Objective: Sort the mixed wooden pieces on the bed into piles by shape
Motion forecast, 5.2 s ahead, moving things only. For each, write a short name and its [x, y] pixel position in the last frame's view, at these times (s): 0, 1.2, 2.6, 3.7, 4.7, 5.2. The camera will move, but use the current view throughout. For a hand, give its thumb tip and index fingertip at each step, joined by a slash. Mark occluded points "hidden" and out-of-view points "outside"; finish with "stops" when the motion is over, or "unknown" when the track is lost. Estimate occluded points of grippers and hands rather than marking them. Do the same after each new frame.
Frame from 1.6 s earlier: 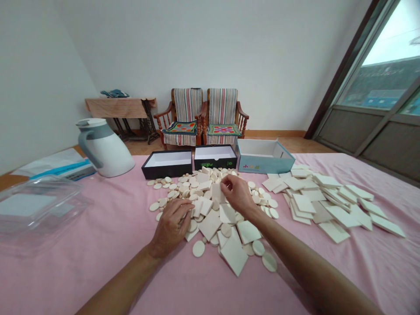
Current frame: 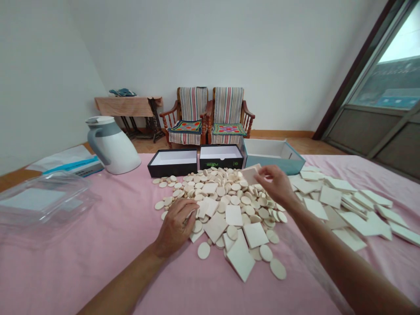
square wooden tile: [251, 174] [325, 179] hidden hidden hidden hidden
square wooden tile: [209, 188] [207, 189] [331, 196] stops
right hand: [256, 175]/[259, 176] [206, 191]/[205, 186] [268, 179]/[264, 178] [250, 187]/[244, 184] [237, 229]/[226, 207] [234, 226]/[226, 204]

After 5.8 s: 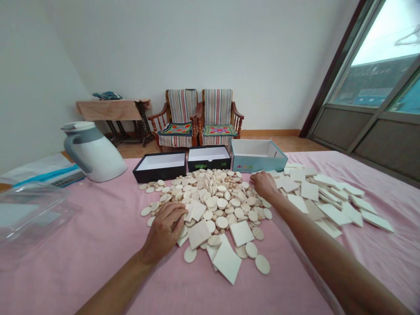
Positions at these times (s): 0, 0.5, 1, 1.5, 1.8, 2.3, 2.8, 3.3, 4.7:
round wooden disc: hidden hidden [327, 238] [290, 220] hidden hidden hidden hidden hidden
square wooden tile: [199, 234] [199, 234] [199, 234] [199, 234] [199, 234] [195, 234] [244, 183] hidden hidden
right hand: [256, 181]/[253, 184] [252, 179]/[247, 177] [321, 237]/[321, 237] [291, 223]/[287, 219] [231, 199]/[227, 190] [198, 246]/[195, 231] [241, 189]/[245, 180] [264, 182]/[264, 178] [273, 178]/[273, 175]

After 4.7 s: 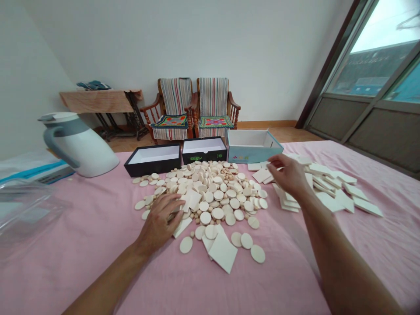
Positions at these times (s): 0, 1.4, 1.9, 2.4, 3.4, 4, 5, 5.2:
square wooden tile: [209, 244] [209, 244] [200, 222] [285, 161] hidden hidden hidden hidden
square wooden tile: [192, 199] [192, 199] [192, 199] [192, 199] [188, 201] [196, 206] [285, 162] hidden
right hand: [269, 168]/[268, 166] [240, 182]/[239, 177] [205, 225]/[206, 221] [289, 162]/[292, 160] [190, 209]/[192, 198] [205, 209]/[201, 198] [281, 163]/[291, 155] [265, 174]/[257, 171]

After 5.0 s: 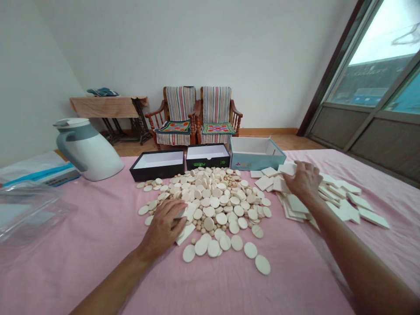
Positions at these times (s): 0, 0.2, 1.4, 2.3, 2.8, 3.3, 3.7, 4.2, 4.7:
square wooden tile: hidden hidden [184, 212] [274, 176] [299, 176] [299, 176] [299, 176] hidden hidden
square wooden tile: hidden hidden hidden [173, 212] [170, 210] [162, 206] [165, 208] [168, 209] [175, 208]
square wooden tile: hidden hidden hidden [181, 212] [181, 212] [176, 214] [252, 182] hidden hidden
left hand: [184, 216]/[188, 206] [184, 217]/[188, 207] [176, 210]/[182, 202] [181, 213]/[180, 203] [176, 211]/[177, 200] [168, 205]/[166, 195] [171, 206]/[168, 195] [173, 209]/[173, 196] [174, 214]/[172, 197]
right hand: [284, 171]/[294, 163] [268, 182]/[261, 178] [220, 200]/[214, 193] [273, 181]/[277, 174] [231, 197]/[226, 189] [180, 221]/[181, 211] [252, 188]/[255, 179] [264, 176]/[263, 171] [171, 225]/[172, 204]

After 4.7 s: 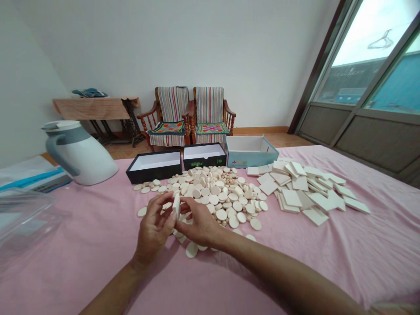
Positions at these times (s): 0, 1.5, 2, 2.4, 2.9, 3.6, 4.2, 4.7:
square wooden tile: hidden [179, 232] [186, 224] [292, 178] [302, 187] stops
bunch of round wooden discs: hidden hidden hidden [241, 223] [229, 224] [225, 204] [159, 199] [142, 215]
left hand: [176, 212]/[173, 196] [158, 208]/[162, 206] [153, 210]/[158, 205] [155, 211]/[159, 202] [231, 249]/[228, 217] [237, 219]/[236, 214] [171, 203]/[174, 203] [214, 211]/[214, 204]
right hand: [173, 223]/[173, 203] [188, 234]/[183, 228] [199, 229]/[193, 216] [290, 184]/[296, 175] [250, 182]/[251, 177] [250, 190]/[248, 188] stops

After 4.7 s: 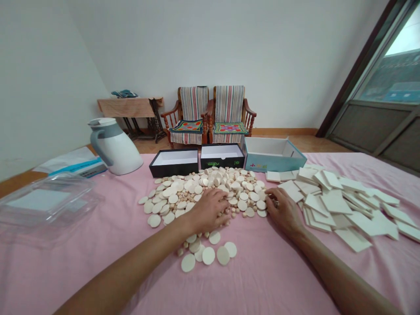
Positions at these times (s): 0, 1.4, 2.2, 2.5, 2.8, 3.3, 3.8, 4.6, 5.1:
square wooden tile: hidden hidden [245, 223] [334, 174] hidden hidden hidden hidden hidden
bunch of round wooden discs: hidden hidden [240, 194] [240, 194] [243, 193] [212, 190] [178, 204] [174, 206] [177, 206]
small square wooden tile: hidden hidden hidden hidden hidden [239, 188] [224, 194] [236, 188] [263, 193]
left hand: [228, 214]/[229, 206] [209, 193]/[208, 190] [240, 222]/[241, 217] [237, 210]/[239, 209] [265, 212]/[262, 195] [228, 199]/[226, 195] [193, 204]/[194, 204] [180, 198]/[183, 193] [184, 198]/[185, 196]
right hand: [268, 198]/[265, 195] [269, 198]/[264, 195] [253, 213]/[252, 216] [342, 174]/[340, 175] [336, 175]/[341, 168] [315, 182]/[315, 176] [225, 199]/[224, 200] [235, 195]/[237, 182] [265, 198]/[266, 187]

